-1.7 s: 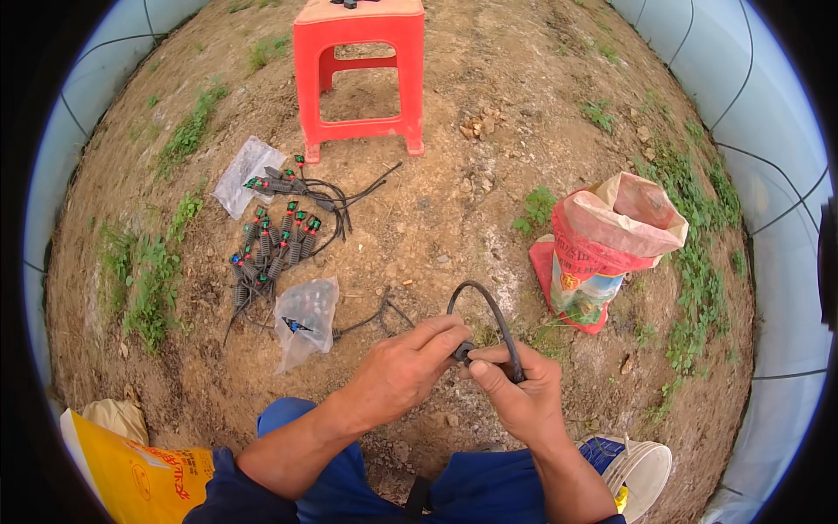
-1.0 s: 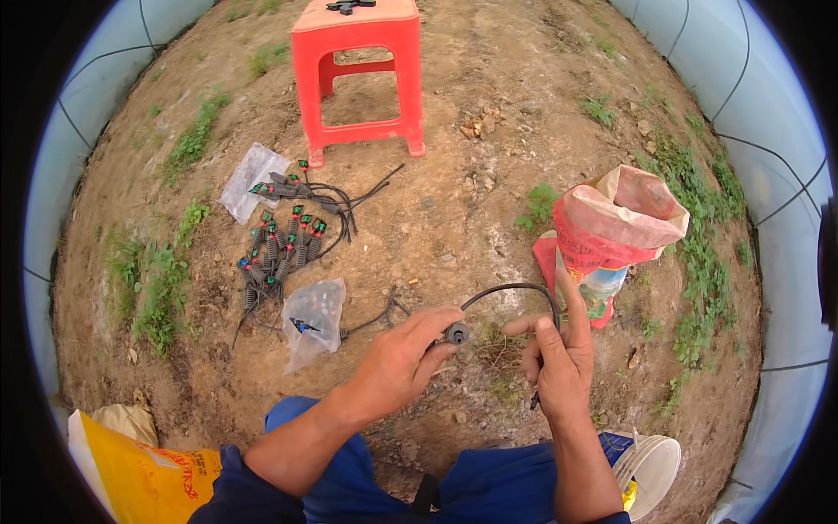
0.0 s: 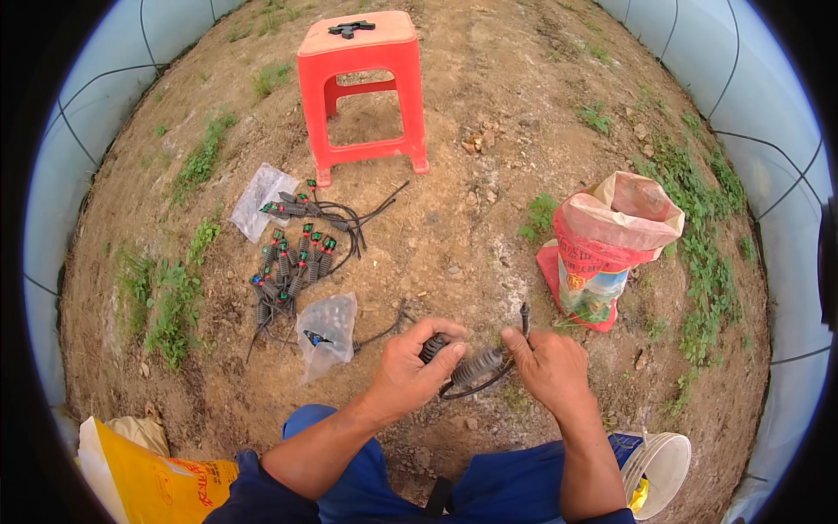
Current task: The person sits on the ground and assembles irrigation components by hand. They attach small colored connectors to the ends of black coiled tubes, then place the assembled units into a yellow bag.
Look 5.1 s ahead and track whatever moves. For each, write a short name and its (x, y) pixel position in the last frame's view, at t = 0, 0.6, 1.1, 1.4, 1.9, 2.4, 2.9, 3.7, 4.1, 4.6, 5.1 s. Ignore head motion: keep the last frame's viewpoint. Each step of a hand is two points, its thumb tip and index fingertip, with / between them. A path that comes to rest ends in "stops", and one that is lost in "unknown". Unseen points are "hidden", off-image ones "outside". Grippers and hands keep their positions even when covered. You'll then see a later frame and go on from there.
black tube with gray ribbed weight: (481, 364) (512, 360) (566, 380) (530, 427) (518, 352) (536, 353) (509, 386) (480, 390) (485, 394) (486, 391) (474, 388)
black tube with gray ribbed weight: (435, 348) (432, 377) (450, 378) (479, 403) (487, 388) (451, 359) (477, 385) (449, 396) (453, 398) (453, 393) (445, 390)
clear plastic bag of sprinkler parts: (326, 331) (326, 331) (326, 331) (326, 331) (326, 331) (326, 331) (326, 331) (338, 328) (338, 327) (331, 338) (330, 349)
left hand: (464, 349)/(463, 328) (462, 374)/(455, 329) (472, 376)/(471, 374) (494, 402)/(491, 391) (510, 383)/(503, 351) (476, 347)/(478, 324) (368, 342)/(369, 338) (344, 335)/(349, 318) (351, 317)/(354, 299) (339, 330)/(339, 318) (341, 342)/(339, 340)
right hand: (505, 333)/(517, 341) (506, 332)/(470, 357) (599, 342)/(538, 379) (532, 431)/(487, 477) (578, 321)/(534, 317) (518, 354)/(510, 335) (476, 396)/(470, 354) (446, 404)/(439, 373) (451, 409)/(445, 377) (450, 407)/(443, 376) (444, 404)/(440, 375)

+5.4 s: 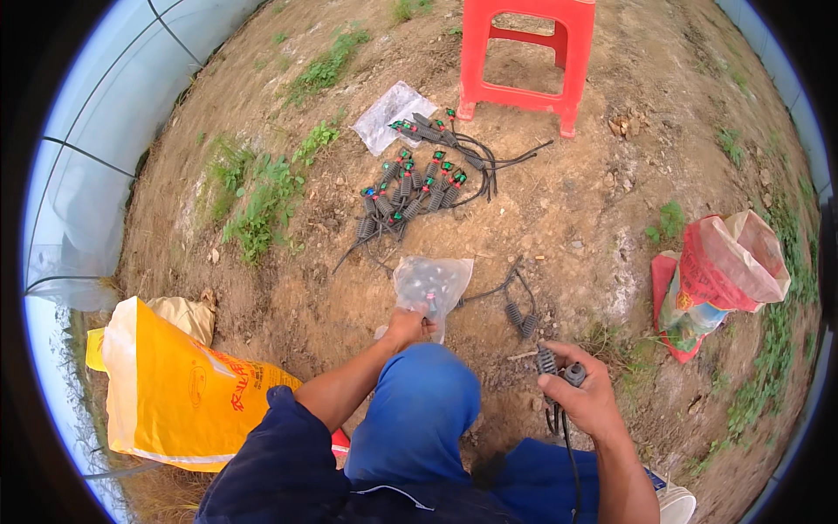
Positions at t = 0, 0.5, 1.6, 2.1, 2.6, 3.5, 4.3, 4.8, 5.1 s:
black tube with gray ribbed weight: (574, 375) (572, 393) (580, 388) (639, 386) (632, 399) (622, 393) (626, 390) (631, 385) (637, 380)
black tube with gray ribbed weight: (547, 365) (545, 382) (562, 369) (630, 362) (624, 378) (614, 370) (618, 367) (627, 361) (633, 356)
black and teal sprinkler head: (427, 322) (404, 323) (536, 359) (598, 340) (603, 344) (595, 329) (595, 329) (599, 333) (603, 332)
small red nozzle connector: hidden (408, 311) (553, 347) (608, 327) (611, 359) (603, 347) (601, 347) (609, 347) (621, 337)
left hand: (427, 305)/(428, 306) (396, 317)/(408, 323) (534, 340)/(535, 345) (601, 348)/(604, 327) (608, 359)/(613, 342) (602, 346)/(603, 316) (596, 340)/(600, 321) (602, 334)/(605, 323) (606, 335)/(612, 319)
right hand: (541, 382)/(542, 352) (537, 400)/(541, 366) (534, 386)/(540, 353) (601, 363)/(625, 348) (603, 371)/(634, 352) (592, 372)/(624, 346) (599, 364)/(628, 345) (605, 360)/(631, 344) (611, 353)/(632, 341)

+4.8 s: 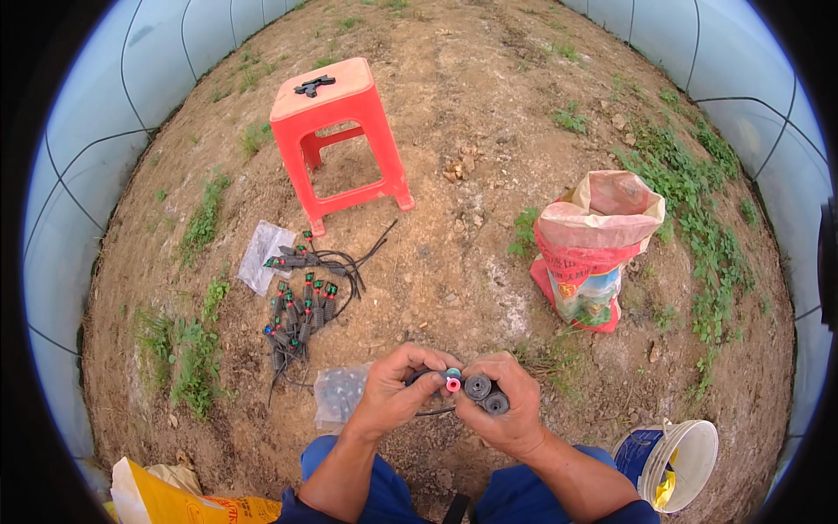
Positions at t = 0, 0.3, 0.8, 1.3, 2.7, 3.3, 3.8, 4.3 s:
black tube with gray ribbed weight: (478, 386) (484, 380) (486, 376) (482, 382) (495, 393) hidden hidden hidden
black and teal sprinkler head: (437, 377) (443, 375) (442, 373) (431, 377) (440, 378) (453, 370) (448, 368) (426, 383)
small red nozzle connector: (453, 384) (463, 371) (461, 365) (452, 376) (458, 370) hidden hidden hidden
left hand: (441, 377)/(438, 368) (446, 375)/(448, 360) (457, 381)/(450, 360) (456, 381)/(442, 369) (445, 385)/(439, 376) (459, 367)/(460, 368) (451, 352)/(455, 356) (433, 360)/(438, 371)
right hand: (461, 394)/(468, 374) (463, 386)/(474, 369) (466, 383)/(478, 363) (462, 389)/(471, 369) (492, 358)/(498, 359) (466, 352)/(469, 362) (464, 354)/(461, 355) (473, 352)/(469, 342)

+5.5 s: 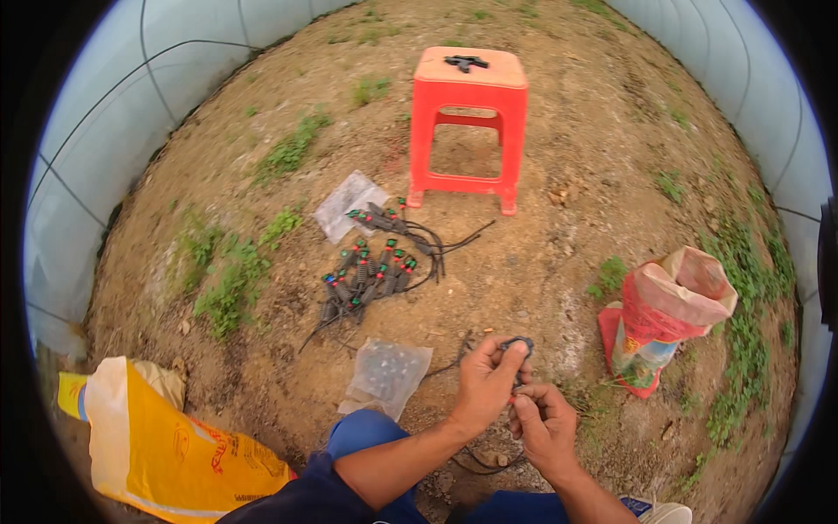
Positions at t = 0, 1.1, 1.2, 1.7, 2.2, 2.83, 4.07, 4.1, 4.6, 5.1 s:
black and teal sprinkler head: (517, 360) (506, 351) (490, 351) (503, 372) (512, 372) (548, 437) (555, 456) (556, 456) (556, 467) (552, 444)
small red nozzle connector: hidden (507, 396) (510, 394) hidden hidden (566, 433) (569, 446) (569, 446) (572, 456) (570, 432)
left hand: (517, 344)/(521, 343) (500, 334)/(508, 336) (488, 331)/(496, 335) (502, 347)/(508, 355) (514, 349)/(518, 357) (559, 444)/(551, 428) (565, 459)/(556, 449) (566, 459)/(556, 449) (566, 464)/(557, 462) (558, 447)/(562, 442)
right hand: (523, 397)/(518, 396) (516, 390)/(507, 393) (526, 390)/(510, 389) outside outside (582, 424)/(570, 407) outside outside outside (756, 412)/(762, 391)

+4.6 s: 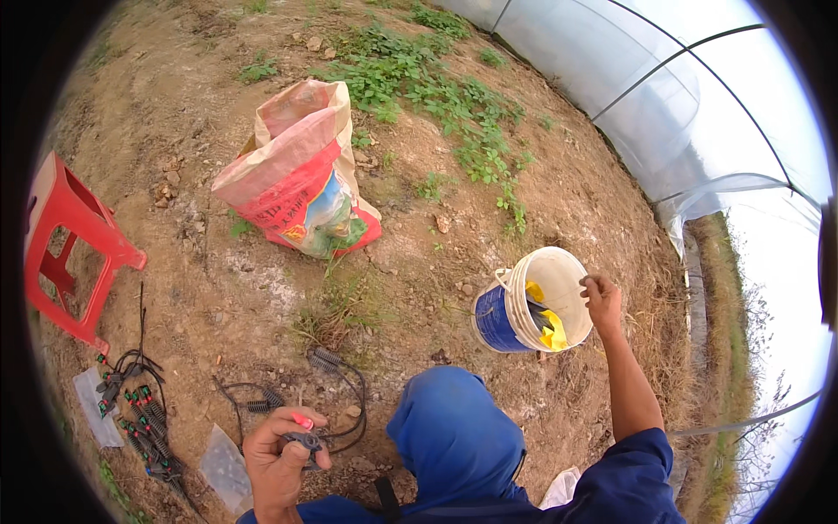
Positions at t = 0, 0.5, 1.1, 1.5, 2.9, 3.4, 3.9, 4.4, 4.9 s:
black and teal sprinkler head: (304, 445) (263, 444) (235, 426) (247, 422) (253, 420) stops
small red nozzle connector: (302, 421) (259, 420) (222, 419) (233, 413) (239, 411) stops
thin metal wire: hidden (450, 195) (278, 377) (275, 361) (298, 321) (293, 317) (268, 274) (259, 247) (261, 245)
left hand: (297, 442)/(308, 433) (266, 445)/(270, 430) (250, 438)/(228, 426) (260, 433)/(237, 421) (265, 430)/(243, 415) (272, 432)/(253, 419) stops
right hand: (586, 281)/(583, 277) (426, 155)/(402, 127) (231, 411)/(216, 407) (230, 405)/(214, 391) (232, 408)/(219, 401) (236, 408)/(225, 401) (235, 396)/(233, 390) stops

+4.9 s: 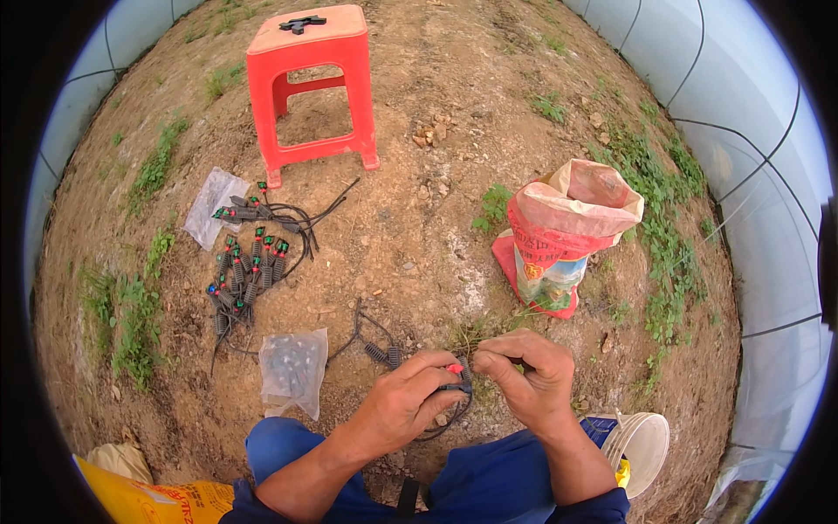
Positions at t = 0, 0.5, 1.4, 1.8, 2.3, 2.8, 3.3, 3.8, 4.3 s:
black and teal sprinkler head: (460, 384) (459, 385) (460, 386) (452, 412) (444, 405) (437, 399) (431, 394) (425, 384) (410, 382)
small red nozzle connector: (454, 368) (454, 369) (455, 371) (440, 395) (441, 384) (441, 375) (442, 367) (432, 355) (417, 353)
thin metal wire: (615, 297) (616, 300) (617, 295) (605, 243) (616, 329) (654, 334) (644, 498) hidden hidden
left hand: (459, 398)/(458, 377) (459, 399)/(457, 375) (460, 401)/(457, 380) (461, 420)/(452, 399) outside outside/(480, 512) (432, 372)/(449, 369) (419, 363)/(432, 366) (404, 362)/(416, 365)
right hand: (479, 357)/(482, 351) (477, 359)/(481, 351) (485, 359)/(484, 348) (486, 357)/(475, 341) (505, 387)/(485, 378) (578, 353)/(563, 337) (640, 478)/(635, 485) (598, 407)/(590, 419) (488, 418)/(496, 419)

